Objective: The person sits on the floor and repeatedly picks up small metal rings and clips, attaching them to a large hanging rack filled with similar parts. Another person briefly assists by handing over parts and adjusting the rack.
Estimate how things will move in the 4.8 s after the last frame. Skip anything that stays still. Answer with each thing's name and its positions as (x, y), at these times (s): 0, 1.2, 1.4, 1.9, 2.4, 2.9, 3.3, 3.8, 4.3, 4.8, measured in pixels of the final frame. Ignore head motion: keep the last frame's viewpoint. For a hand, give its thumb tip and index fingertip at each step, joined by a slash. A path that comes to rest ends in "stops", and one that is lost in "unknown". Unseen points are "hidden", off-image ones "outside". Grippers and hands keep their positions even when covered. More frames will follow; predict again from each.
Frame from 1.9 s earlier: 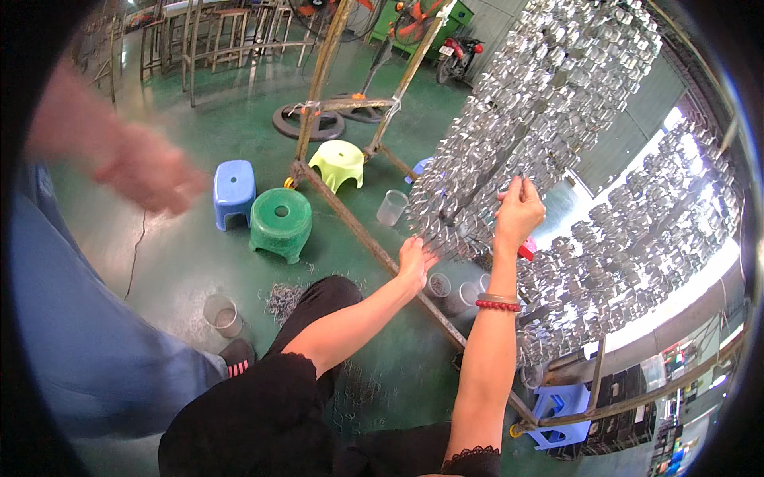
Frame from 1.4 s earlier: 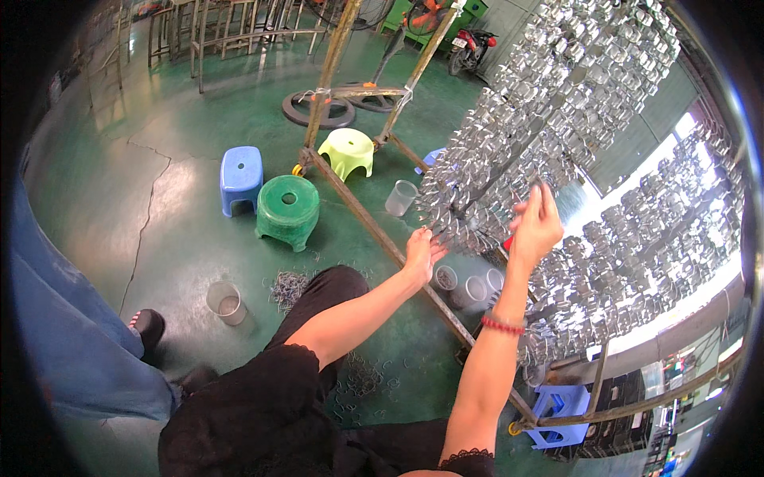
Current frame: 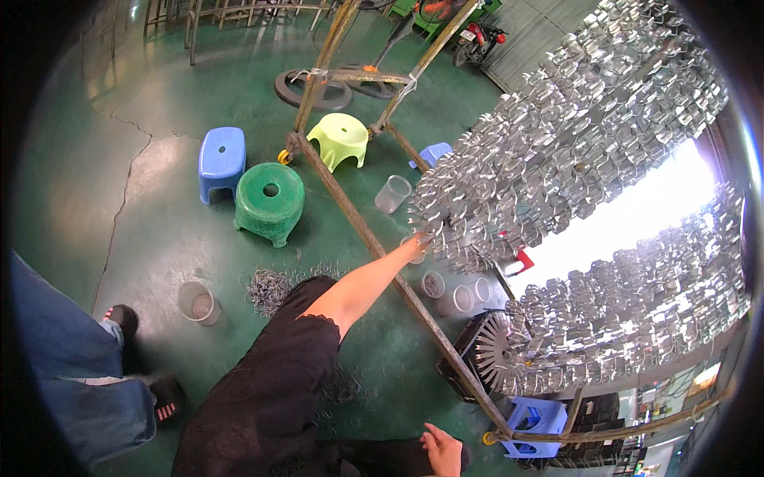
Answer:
hanging cylindrical rack of metal buckles: (567, 143) (541, 141) (541, 120) (521, 120) (545, 135) (548, 127) (534, 113) (559, 129) hidden hidden
left hand: (428, 247)/(432, 237) (407, 233)/(409, 223) (407, 226)/(407, 215) (403, 227)/(403, 217) (407, 235)/(408, 229) (417, 240)/(418, 231) (406, 227)/(407, 218) (416, 240)/(417, 231) unknown
right hand: (429, 436)/(430, 424) (407, 407)/(408, 396) (399, 394)/(398, 384) (385, 399)/(385, 389) (386, 399)/(387, 389) (380, 400)/(381, 390) (377, 396)/(377, 386) (381, 400)/(382, 390) (378, 399)/(379, 388) (386, 405)/(387, 392)

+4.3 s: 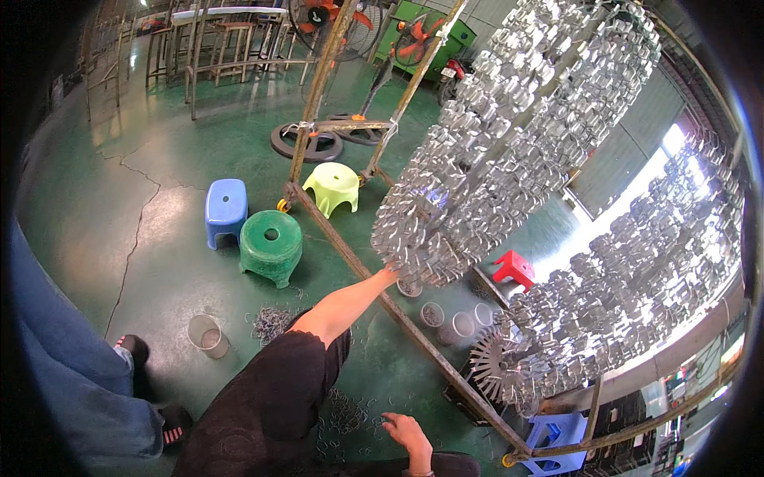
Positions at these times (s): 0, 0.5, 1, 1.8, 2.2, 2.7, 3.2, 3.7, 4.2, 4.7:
right hand: (384, 425)/(385, 415) (391, 428)/(392, 416) (444, 446)/(446, 437) (431, 443)/(433, 434) (416, 430)/(417, 417) (412, 439)/(414, 426) (411, 439)/(412, 426) (413, 449)/(413, 436) (415, 451)/(417, 436) outside

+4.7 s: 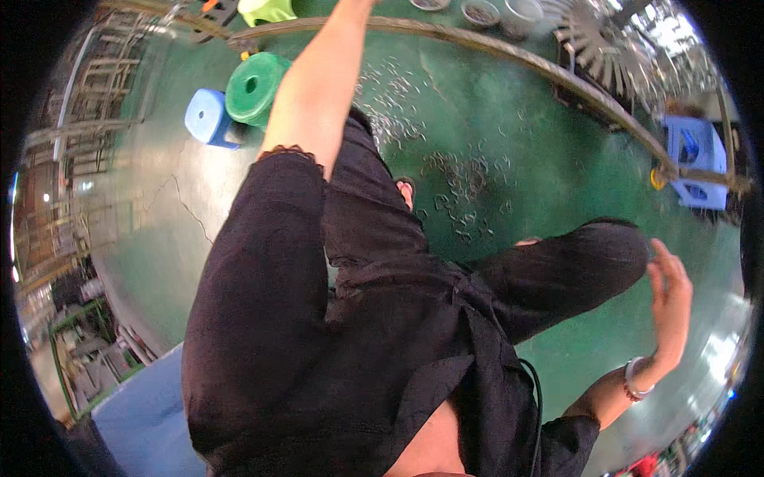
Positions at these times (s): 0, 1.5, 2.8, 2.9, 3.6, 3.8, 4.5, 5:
longer chain of metal buckles: hidden hidden (674, 61) (670, 53) (663, 42) (672, 47) (630, 182) (636, 213)
left hand: outside (599, 65)/(585, 39) (660, 39)/(654, 26) (657, 29)/(650, 14) (655, 26)/(646, 16) (666, 31)/(655, 23) (673, 172)/(659, 168) (458, 230)/(454, 226)
right hand: (652, 263)/(655, 239) (597, 173)/(597, 167) unknown

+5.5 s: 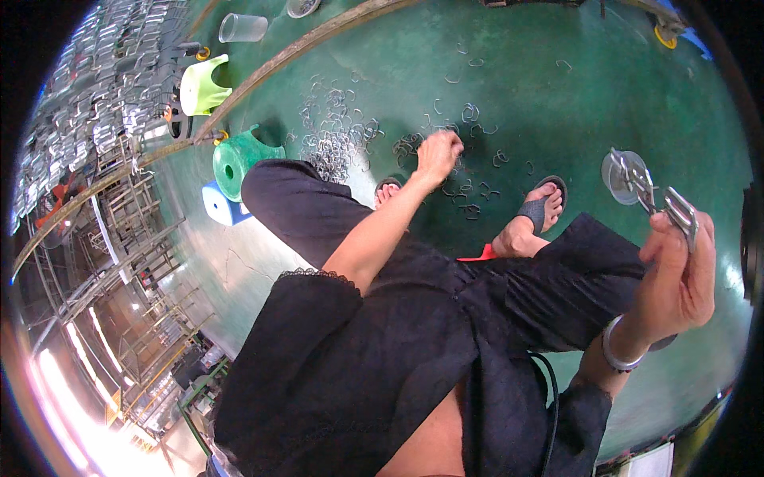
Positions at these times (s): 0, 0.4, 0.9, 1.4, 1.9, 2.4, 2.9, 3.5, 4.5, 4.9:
longer chain of metal buckles: (647, 191) (654, 193) (665, 189) (655, 206) (584, 174) (397, 80) (187, 9) hidden hidden outside
small curved metal hook: hidden hidden hidden hidden (484, 45) (360, 26) (78, 69) hidden hidden hidden
left hand: (462, 150)/(459, 147) (478, 121)/(477, 114) (485, 138)/(484, 133) (497, 153)/(498, 149) (471, 71)/(474, 63) (350, 67)/(327, 22) (83, 102)/(92, 63) unknown
right hand: (663, 220)/(675, 202) (674, 240)/(687, 216) (696, 235)/(706, 204) (687, 249)/(706, 214) (632, 187)/(641, 153) (423, 53)/(411, 26) unknown

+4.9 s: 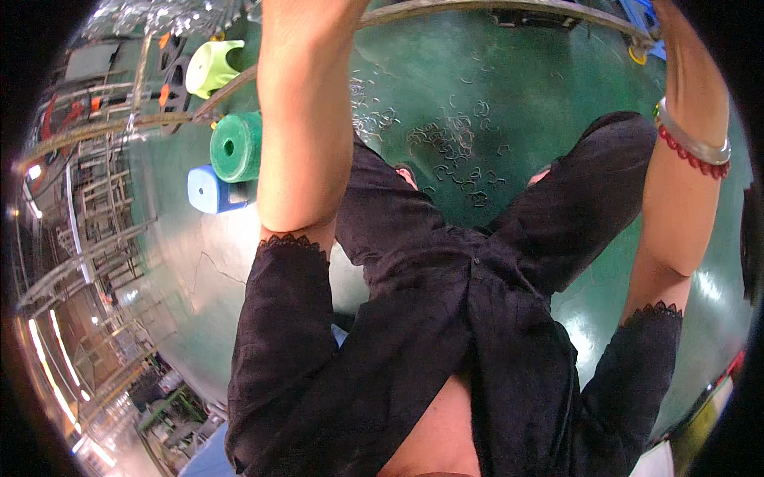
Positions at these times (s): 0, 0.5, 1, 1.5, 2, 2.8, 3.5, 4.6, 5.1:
longer chain of metal buckles: outside (630, 52) (670, 96) (670, 113) (672, 119) (613, 65) outside hidden hidden
small curved metal hook: hidden hidden hidden hidden hidden (533, 36) outside hidden hidden

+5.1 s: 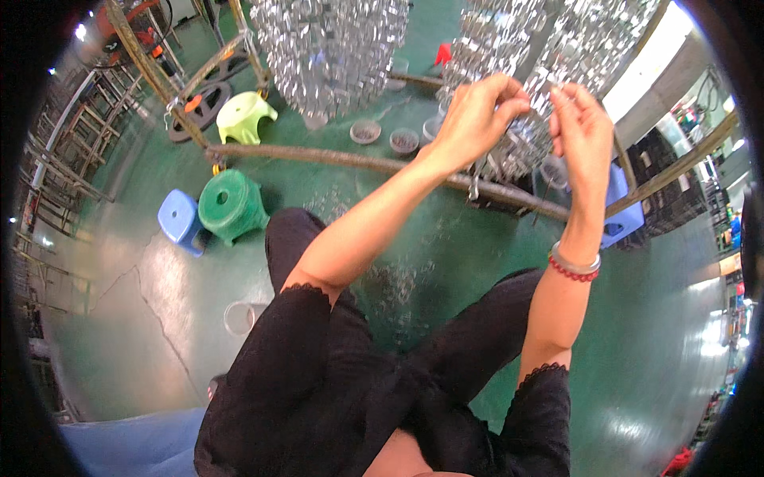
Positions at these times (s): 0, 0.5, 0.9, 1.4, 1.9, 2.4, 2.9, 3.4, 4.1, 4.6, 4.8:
longer chain of metal buckles: (525, 125) (504, 129) hidden hidden hidden hidden hidden hidden hidden hidden hidden
short chain of two metal buckles: hidden hidden (489, 158) (479, 166) (481, 139) (478, 215) (538, 260) (556, 277) stops
left hand: (526, 108)/(520, 98) (519, 106)/(517, 94) (491, 105)/(488, 87) (480, 155)/(478, 144) (464, 149)/(466, 143) (503, 186)/(502, 186) (403, 327)/(403, 327) (424, 303)/(423, 296) (407, 303)/(408, 301) (401, 309)/(405, 307) (398, 315)/(401, 314)
right hand: (553, 92)/(547, 91) (489, 162)/(497, 154) (490, 162)/(494, 162) (482, 166)/(490, 160) (496, 141)/(500, 143) (505, 200)/(506, 205) (551, 266)/(558, 258) (562, 287)/(569, 275) (564, 268)/(568, 264) (564, 278)/(568, 273) (564, 277)/(568, 273)

